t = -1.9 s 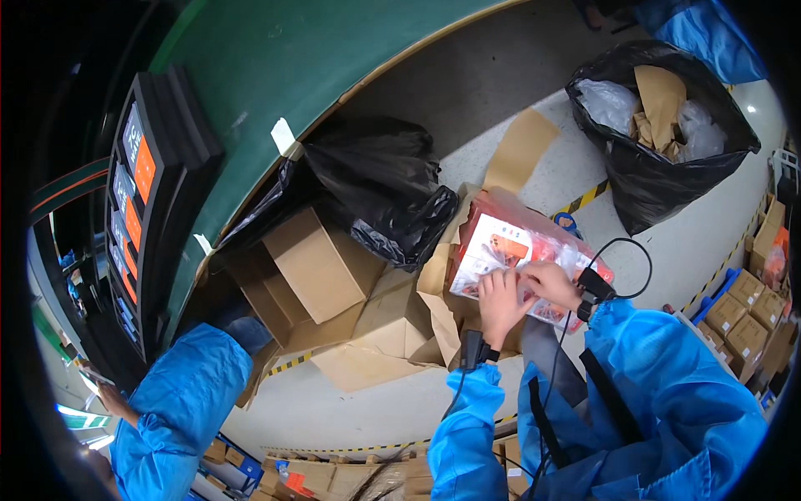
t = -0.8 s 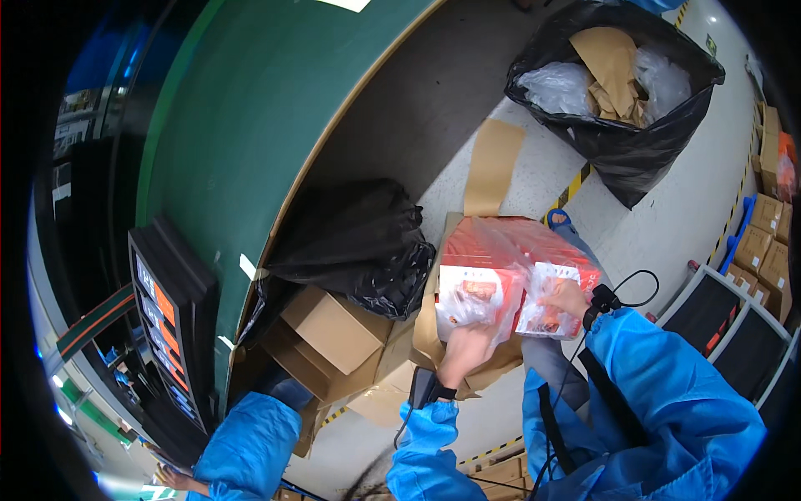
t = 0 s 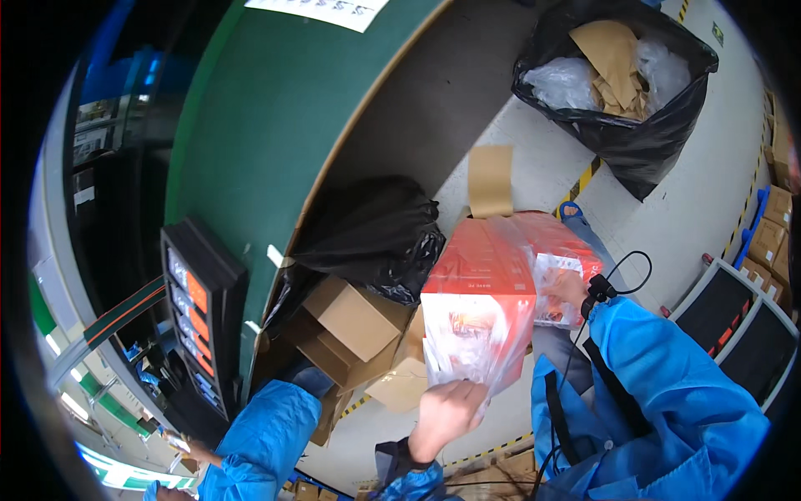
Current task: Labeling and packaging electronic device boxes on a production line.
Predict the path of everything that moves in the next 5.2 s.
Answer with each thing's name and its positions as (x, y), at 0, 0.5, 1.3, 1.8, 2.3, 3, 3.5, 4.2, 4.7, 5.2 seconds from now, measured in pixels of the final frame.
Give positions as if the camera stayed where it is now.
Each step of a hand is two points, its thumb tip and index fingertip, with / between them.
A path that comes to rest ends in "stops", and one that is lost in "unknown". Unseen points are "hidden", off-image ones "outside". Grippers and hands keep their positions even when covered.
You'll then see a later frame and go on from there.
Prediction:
plastic-bagged stack of red phone boxes: (479, 298) (471, 446) outside outside (104, 337) (68, 314) (73, 312) (179, 251) (130, 275) (130, 275)
left hand: (480, 404)/(480, 396) outside unknown
right hand: (541, 293)/(549, 285) (539, 333)/(536, 314) (678, 345)/(675, 242) (518, 249)/(486, 191) (188, 200)/(236, 188) (113, 198)/(139, 163) unknown

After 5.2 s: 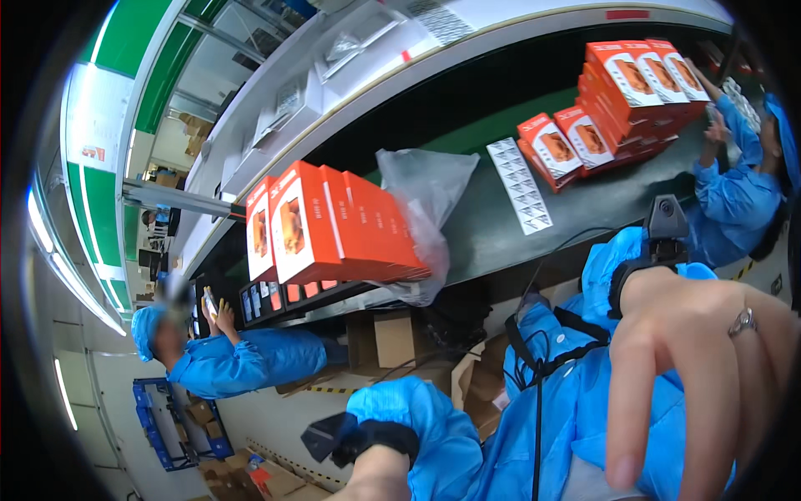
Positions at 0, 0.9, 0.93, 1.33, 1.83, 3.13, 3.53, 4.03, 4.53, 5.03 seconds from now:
plastic-bagged stack of red phone boxes: hidden (502, 417) (502, 417) (518, 396) (525, 388) (525, 399) (535, 421) (554, 264) (464, 164) (441, 159)
left hand: outside outside outside (511, 406)/(504, 394) (517, 409)/(514, 405) (520, 418)/(529, 413) (498, 415)/(506, 406) (523, 333)/(533, 331) (496, 251)/(495, 248) (385, 215)/(369, 210)

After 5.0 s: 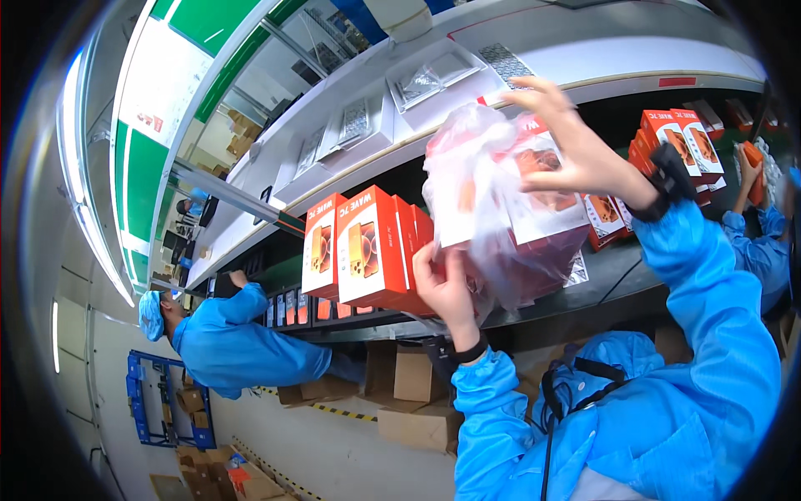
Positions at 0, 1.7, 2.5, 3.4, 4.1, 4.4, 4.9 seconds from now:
plastic-bagged stack of red phone boxes: (507, 207) (498, 251) (513, 222) stops
brown kraft wrapping paper: (490, 428) (490, 428) (490, 428) (550, 449) outside (496, 476) (569, 434)
left hand: (451, 252)/(436, 245) (506, 230)/(487, 219) (505, 430)/(486, 424) outside outside outside/(486, 499) outside/(536, 497)
right hand: (526, 192)/(510, 108) (570, 249)/(568, 224) (617, 292)/(614, 277) (617, 387)/(606, 386) outside (630, 463)/(619, 457) (634, 426)/(603, 416)

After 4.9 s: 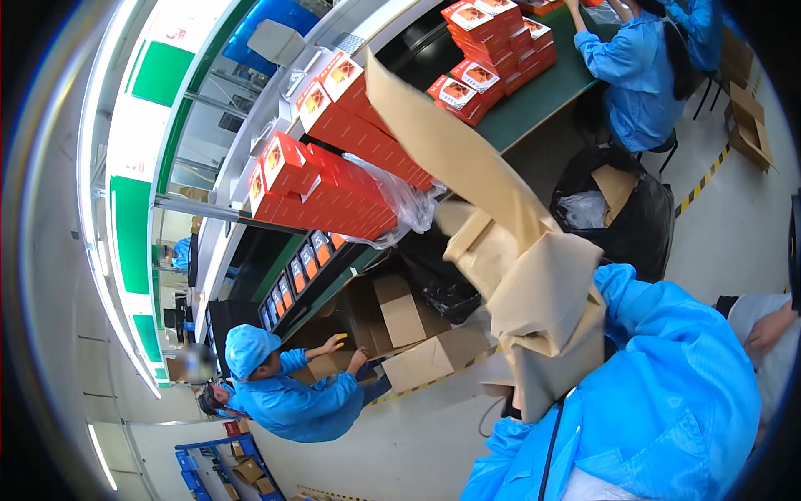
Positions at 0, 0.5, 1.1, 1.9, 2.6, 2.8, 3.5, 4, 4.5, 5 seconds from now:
brown kraft wrapping paper: (532, 282) (534, 295) (526, 293) (540, 310) (547, 177) (568, 184) (578, 219) (563, 242) (505, 279) (513, 239)
black trash bag with packaging waste: (613, 210) (613, 210) (613, 210) (613, 210) (622, 191) (637, 195) (625, 177) (574, 186) (538, 212) (508, 222)
left hand: (511, 349)/(509, 335) (516, 345)/(522, 334) (363, 323)/(353, 323) (525, 323)/(534, 320) (570, 201)/(565, 193) (584, 211)/(581, 205) (576, 230)/(576, 224) (559, 239)/(564, 236) (542, 262)/(547, 263) (548, 216)/(545, 215)
right hand: (561, 215)/(535, 233) (570, 223)/(547, 239) (588, 231)/(565, 239) (560, 295)/(551, 297) (634, 186)/(642, 174) (641, 174)/(638, 169) (655, 180)/(643, 172) (593, 189)/(590, 188) (536, 231)/(531, 234) (549, 186)/(541, 189)

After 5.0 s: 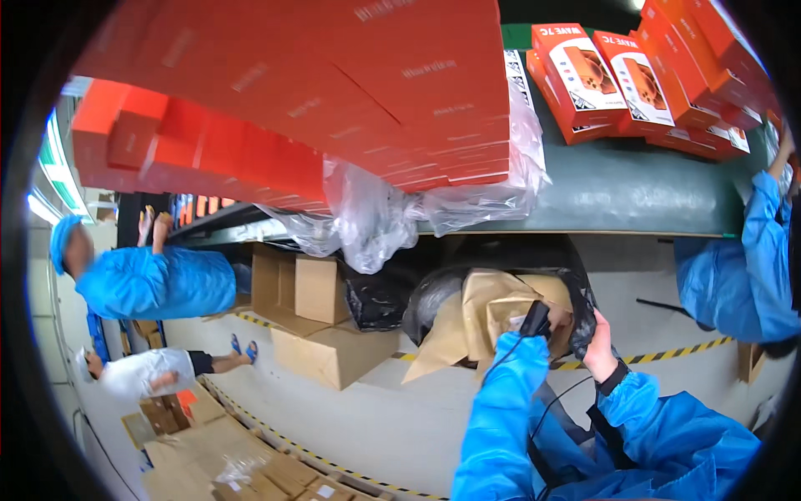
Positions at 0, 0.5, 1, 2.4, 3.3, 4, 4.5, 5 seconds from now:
brown kraft wrapping paper: (491, 316) (497, 311) (535, 292) (388, 349) stops
black trash bag with packaging waste: (501, 301) (495, 311) (498, 313) (465, 342) (280, 402) (263, 391) (316, 415) (188, 315)
left hand: (551, 315)/(548, 306) (557, 290)/(554, 279) (499, 319)/(478, 342) (483, 334)/(479, 332) (368, 377)/(363, 380) (431, 392)/(443, 390) (445, 395)/(457, 390) (424, 400)/(442, 389)
right hand: (587, 308)/(576, 306) (606, 275)/(594, 275) (610, 262)/(595, 267) (614, 295)/(595, 305) (440, 351)/(436, 351) (441, 361)/(459, 336) (495, 352)/(501, 333) (632, 299)/(621, 299)

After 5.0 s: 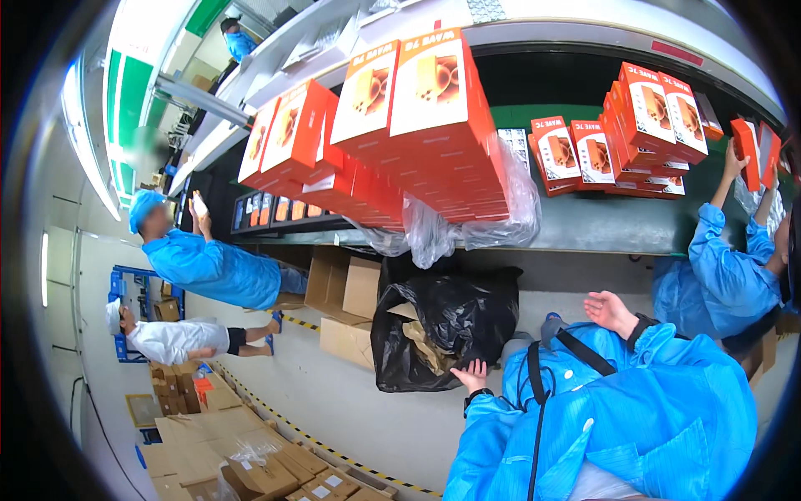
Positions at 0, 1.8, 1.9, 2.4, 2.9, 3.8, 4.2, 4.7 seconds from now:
sheet of black triangular stickers: (486, 10) (486, 2) (462, 35) (475, 215) (433, 221) (404, 216) (396, 215) (386, 217)
left hand: (449, 369)/(462, 367) (431, 250)/(440, 235) (400, 233)/(435, 188) (427, 225)/(436, 214) (407, 212)/(409, 203) (383, 228)/(369, 207) (377, 224)/(363, 213) (370, 224)/(351, 212)
right hand: (597, 297)/(590, 297) outside (498, 31)/(483, 17) (459, 192)/(465, 160) (430, 194)/(432, 167) (407, 151)/(412, 147) (420, 128)/(433, 132) (427, 139)/(439, 127)

